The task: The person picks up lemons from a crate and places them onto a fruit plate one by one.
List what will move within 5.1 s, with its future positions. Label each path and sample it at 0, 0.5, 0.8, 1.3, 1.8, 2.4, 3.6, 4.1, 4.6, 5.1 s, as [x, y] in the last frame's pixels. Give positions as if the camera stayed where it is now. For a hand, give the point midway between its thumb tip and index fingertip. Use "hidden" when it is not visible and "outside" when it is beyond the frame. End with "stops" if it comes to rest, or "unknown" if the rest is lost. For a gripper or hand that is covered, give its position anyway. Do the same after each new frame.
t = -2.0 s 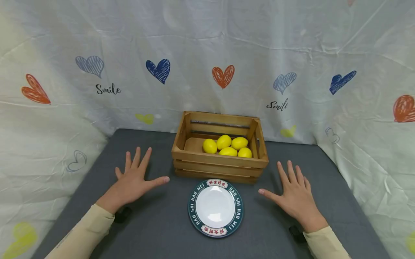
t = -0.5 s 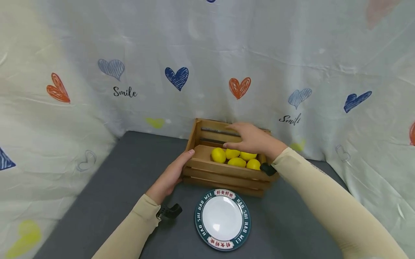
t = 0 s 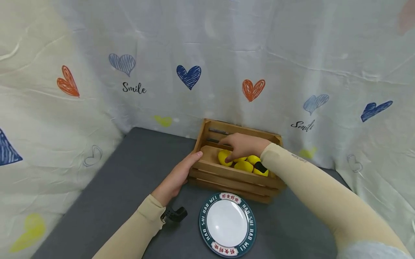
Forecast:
yellow lemon: [224, 157] [223, 158] [223, 158] [227, 153] [246, 150] [244, 180] [228, 206] stops
right hand: [220, 153] [220, 161] [219, 162] [222, 157] [240, 153] [239, 186] [223, 208] [224, 206] [230, 170] [231, 147]

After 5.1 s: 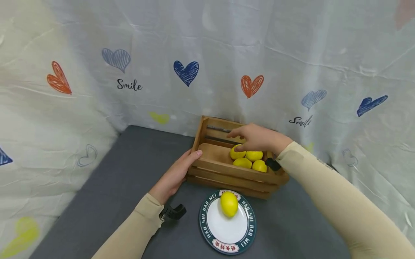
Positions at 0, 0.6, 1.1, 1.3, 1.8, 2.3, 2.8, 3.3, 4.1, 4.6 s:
yellow lemon: [238, 152] [236, 152] [234, 152] [234, 154] [233, 153] [239, 147] [247, 157] [238, 178] [216, 204] [215, 207]
right hand: [230, 145] [231, 152] [230, 154] [230, 156] [229, 155] [232, 151] [241, 163] [232, 185] [211, 209] [211, 211]

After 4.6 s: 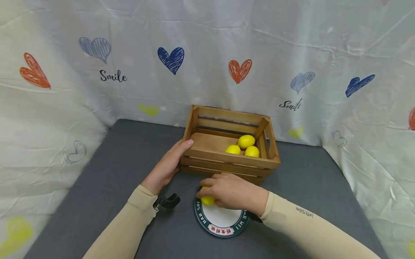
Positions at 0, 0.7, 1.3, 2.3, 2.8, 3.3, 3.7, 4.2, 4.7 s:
yellow lemon: [233, 150] [233, 150] [233, 150] [233, 150] [228, 150] [228, 149] [232, 139] [243, 140] [250, 158]
right hand: [205, 200] [204, 200] [209, 188] [225, 142] [228, 154] [227, 154] [227, 141] [237, 143] [245, 161]

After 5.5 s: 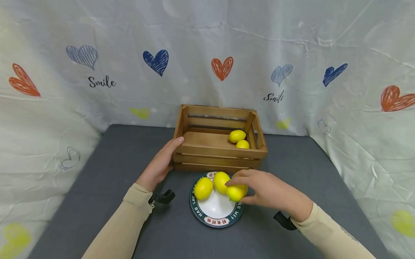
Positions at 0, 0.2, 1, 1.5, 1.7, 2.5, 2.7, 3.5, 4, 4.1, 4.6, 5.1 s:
yellow lemon: [237, 191] [237, 198] [234, 201] stops
right hand: [233, 196] [233, 202] [229, 204] [230, 197] [228, 179] [217, 133] [222, 136] [230, 140] [231, 141] [231, 139] [232, 131] [231, 141]

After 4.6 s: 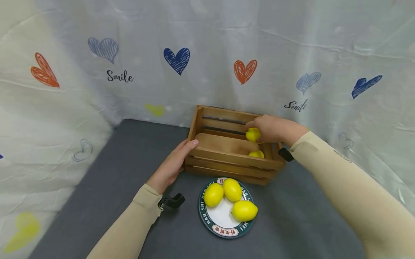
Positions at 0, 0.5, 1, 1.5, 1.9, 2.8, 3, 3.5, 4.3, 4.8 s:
yellow lemon: [254, 135] [255, 143] [240, 173] [222, 209] [219, 215] stops
right hand: [249, 137] [249, 148] [237, 179] [221, 213] [215, 222] [213, 226] [213, 226] [220, 172] [243, 156] [247, 156]

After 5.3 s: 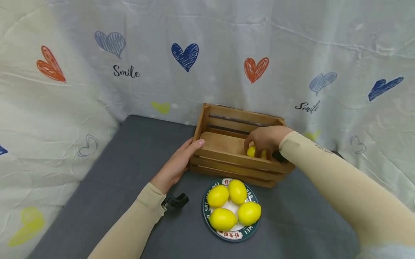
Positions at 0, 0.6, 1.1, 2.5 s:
yellow lemon: [254, 151] [262, 141] [269, 172] [245, 228]
right hand: [249, 155] [253, 146] [259, 177] [241, 235]

